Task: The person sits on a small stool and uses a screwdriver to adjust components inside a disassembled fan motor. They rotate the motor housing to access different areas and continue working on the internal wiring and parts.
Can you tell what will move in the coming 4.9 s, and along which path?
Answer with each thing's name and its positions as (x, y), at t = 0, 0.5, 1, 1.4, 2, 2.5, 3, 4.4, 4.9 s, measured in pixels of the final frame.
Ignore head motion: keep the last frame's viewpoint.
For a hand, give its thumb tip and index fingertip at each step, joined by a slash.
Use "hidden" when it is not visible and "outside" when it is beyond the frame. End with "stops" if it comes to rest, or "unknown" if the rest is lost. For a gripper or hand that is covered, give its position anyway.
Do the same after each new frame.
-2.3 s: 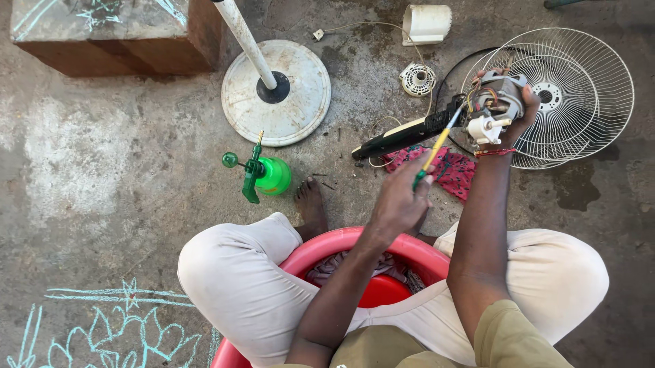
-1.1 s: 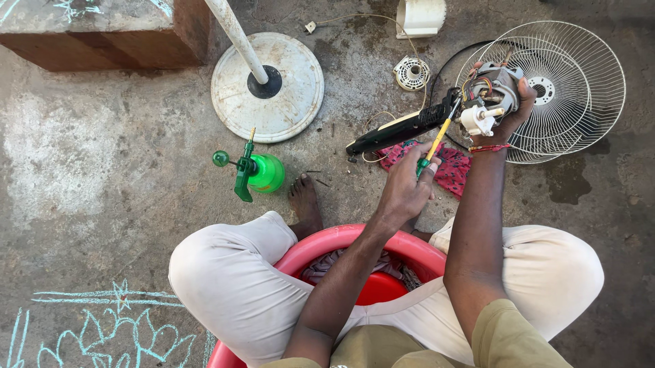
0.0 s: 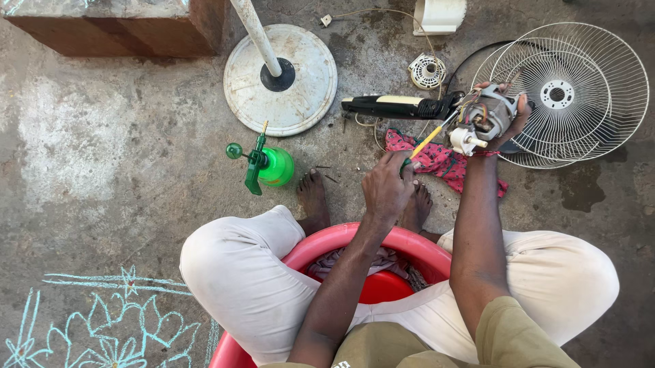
yellow and green screwdriver: (428, 139) (426, 144) (425, 148) (426, 148) (425, 151) (432, 156) (427, 156) (420, 157) (421, 153)
fan motor with black neck: (485, 114) (482, 117) (483, 120) (483, 119) (483, 123) (483, 125) (479, 127) (467, 129) (467, 126)
left hand: (411, 165)/(408, 155) (417, 164)/(414, 155) (417, 171)/(405, 170) (417, 172)/(404, 168) (411, 169)/(409, 174) (423, 176)/(419, 178) (425, 179)/(411, 177) (410, 169)/(416, 175) (411, 160)/(413, 169)
right hand: (527, 101)/(500, 88) (524, 105)/(485, 89) (522, 111)/(494, 93) (523, 107)/(493, 92) (521, 109)/(497, 98) (520, 112)/(497, 100) (517, 112)/(493, 102) (503, 109)/(479, 105) (503, 107)/(479, 104)

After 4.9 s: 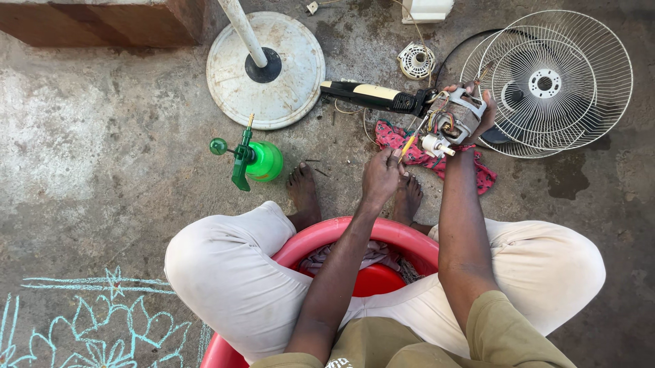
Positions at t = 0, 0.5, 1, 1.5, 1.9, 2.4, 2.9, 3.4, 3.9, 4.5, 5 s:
left hand: (400, 151)/(402, 160) (399, 152)/(404, 154) (401, 153)/(401, 153) (402, 150)/(401, 155) (405, 153)/(400, 153) (405, 155)/(399, 156) (408, 157)/(400, 155) (408, 154)/(398, 147) (402, 147)/(405, 153) (409, 151)/(398, 142) (404, 150)/(397, 142)

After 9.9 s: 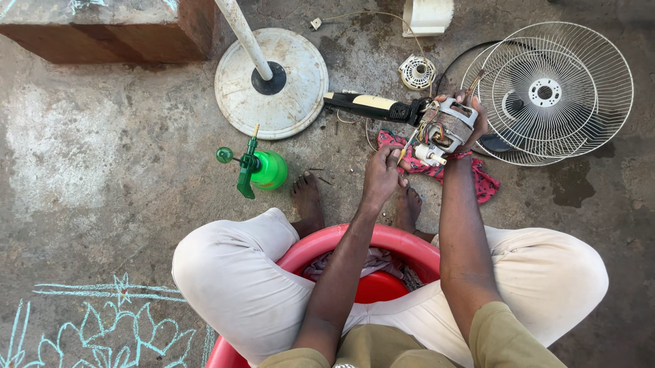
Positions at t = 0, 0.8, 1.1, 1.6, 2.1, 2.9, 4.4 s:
yellow and green screwdriver: (404, 151) (388, 144) (395, 138) (392, 143) (394, 138) stops
left hand: (398, 151)/(403, 150) (412, 131)/(411, 131) (410, 131)/(409, 136) (411, 131)/(410, 133) (409, 129)/(411, 135) (413, 129)/(408, 131) (408, 130)/(409, 138)

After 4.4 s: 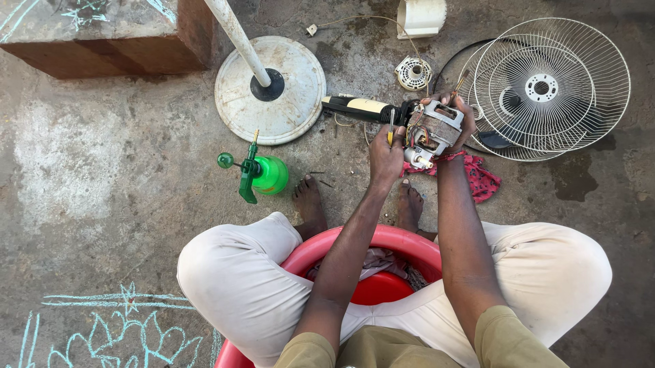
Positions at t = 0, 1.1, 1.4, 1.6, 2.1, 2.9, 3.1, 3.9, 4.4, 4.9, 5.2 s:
yellow and green screwdriver: (390, 138) (383, 142) (393, 145) (397, 148) (398, 149) (399, 148) (398, 147) (385, 136) (390, 136) stops
fan motor with black neck: (434, 128) (442, 124) (445, 123) (447, 122) (446, 122) (444, 123) stops
left hand: (402, 129)/(404, 137) (389, 143)/(388, 133) (394, 156)/(393, 137) (399, 159)/(397, 148) (399, 158)/(399, 149) (400, 149)/(394, 147) (396, 148)/(395, 154) (410, 132)/(404, 127) (406, 132)/(410, 131) (409, 129)/(409, 136) (412, 126)/(411, 129)
right hand: (462, 101)/(444, 104) (475, 101)/(455, 101) (478, 102)/(460, 100) (479, 101)/(460, 99) (478, 101)/(458, 98) (475, 101)/(456, 99) stops

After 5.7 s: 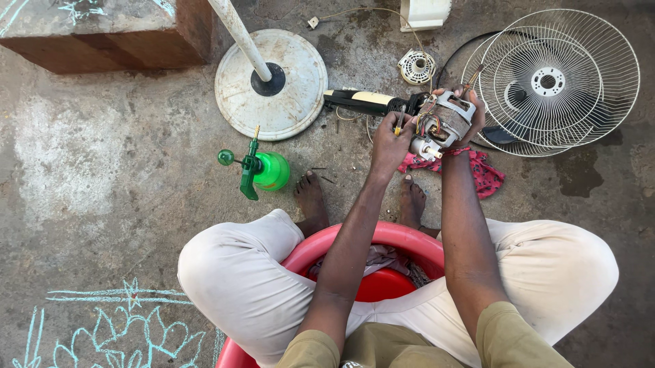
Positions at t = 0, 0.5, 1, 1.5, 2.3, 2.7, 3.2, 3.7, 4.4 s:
yellow and green screwdriver: (397, 130) (395, 128) (400, 129) (402, 130) (371, 144) (325, 185) hidden hidden (345, 135)
fan motor with black neck: (445, 119) (443, 118) (445, 117) (445, 117) (446, 117) (444, 116) (420, 104) (405, 93) (368, 84)
left hand: (415, 119)/(413, 123) (414, 120)/(414, 123) (413, 122)/(407, 122) (412, 124)/(407, 118) (388, 138)/(387, 144) (343, 169)/(338, 167) (404, 148)/(372, 96) (408, 134)/(365, 75) (363, 114)/(333, 61)
right hand: (477, 92)/(457, 94) (476, 92)/(456, 94) (478, 93)/(457, 93) (477, 93)/(456, 93) (478, 94)/(458, 93) (479, 93)/(458, 89) (465, 83)/(447, 78) (455, 76)/(443, 68) (409, 80)/(401, 59)

